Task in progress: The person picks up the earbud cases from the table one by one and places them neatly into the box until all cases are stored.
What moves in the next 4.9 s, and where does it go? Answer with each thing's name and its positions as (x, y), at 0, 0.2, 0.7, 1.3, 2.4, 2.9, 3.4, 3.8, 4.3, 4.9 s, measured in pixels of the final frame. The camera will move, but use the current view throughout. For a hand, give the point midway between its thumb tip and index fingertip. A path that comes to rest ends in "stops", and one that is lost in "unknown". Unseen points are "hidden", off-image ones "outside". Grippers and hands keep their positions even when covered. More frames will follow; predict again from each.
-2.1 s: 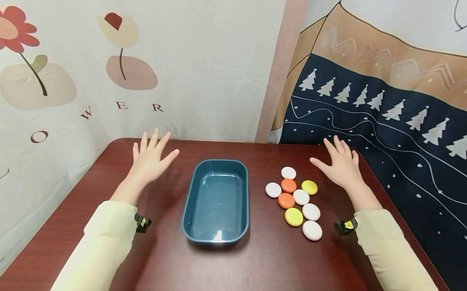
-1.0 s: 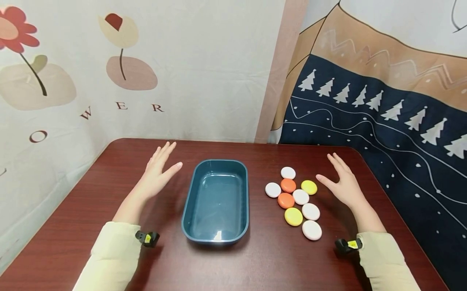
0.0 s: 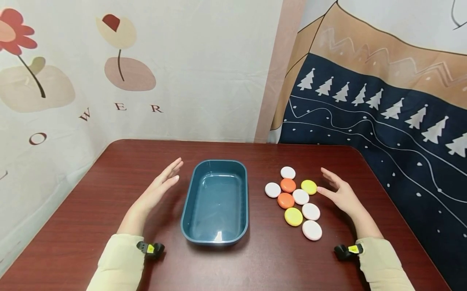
yellow round earbud case: (309, 188) (309, 188) (309, 188) (309, 188) (310, 187) (311, 185) (309, 184) (304, 183) (295, 182) (278, 181)
left hand: (173, 168) (176, 172) (179, 178) (184, 183) stops
right hand: (314, 178) (313, 179) (309, 181) (306, 183) (303, 184) (305, 183) (302, 182) (297, 181) (288, 182) (272, 181)

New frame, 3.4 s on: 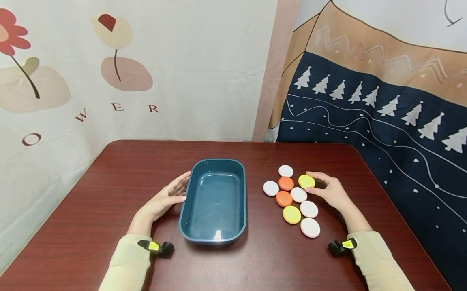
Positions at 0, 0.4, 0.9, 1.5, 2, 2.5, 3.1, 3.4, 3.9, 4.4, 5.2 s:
yellow round earbud case: (306, 182) (302, 181) (292, 180) (276, 180) (263, 182) (249, 185) (235, 190) (229, 195) (226, 200) (224, 204) (232, 204)
right hand: (300, 180) (295, 179) (286, 180) (269, 179) (255, 181) (241, 184) (227, 190) (221, 195) (218, 200) (216, 204) (218, 201)

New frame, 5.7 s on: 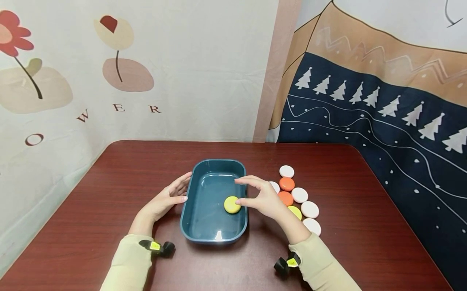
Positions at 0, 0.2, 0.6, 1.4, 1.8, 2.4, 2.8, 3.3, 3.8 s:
right hand: (229, 192) (233, 189) (244, 181) (258, 179) (263, 180) (262, 184) (262, 186) stops

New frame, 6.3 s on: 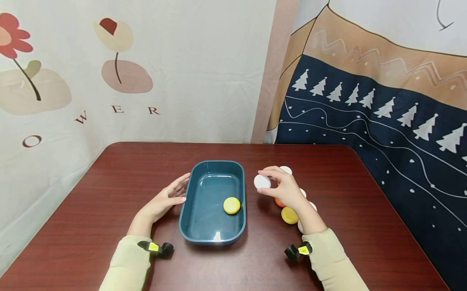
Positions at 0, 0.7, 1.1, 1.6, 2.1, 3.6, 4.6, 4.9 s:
white round earbud case: (262, 183) (254, 186) (248, 191) (241, 197) (234, 205) (220, 224) (217, 232) (217, 232)
right hand: (252, 181) (244, 185) (238, 191) (229, 198) (222, 207) (213, 219) (228, 197) (233, 192)

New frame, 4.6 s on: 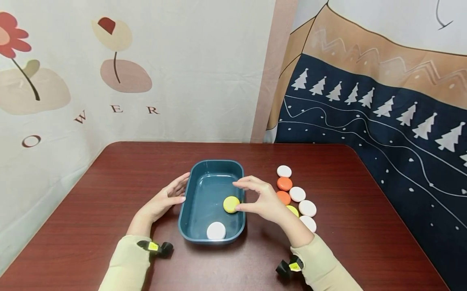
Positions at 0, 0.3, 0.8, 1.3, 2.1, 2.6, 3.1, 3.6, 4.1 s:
right hand: (227, 197) (233, 192) (245, 181) (258, 174) (273, 171) (281, 173) (286, 177) (289, 183) (289, 188)

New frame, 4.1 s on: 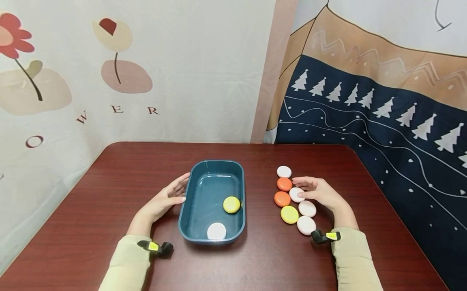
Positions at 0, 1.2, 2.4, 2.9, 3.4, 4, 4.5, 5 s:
white round earbud case: (297, 195) (297, 195) (297, 194) (296, 190) (292, 185) (287, 182) (279, 183) (268, 187)
right hand: (289, 188) (289, 194) (288, 192) (285, 188) (282, 184) (278, 181) (270, 181) (258, 186)

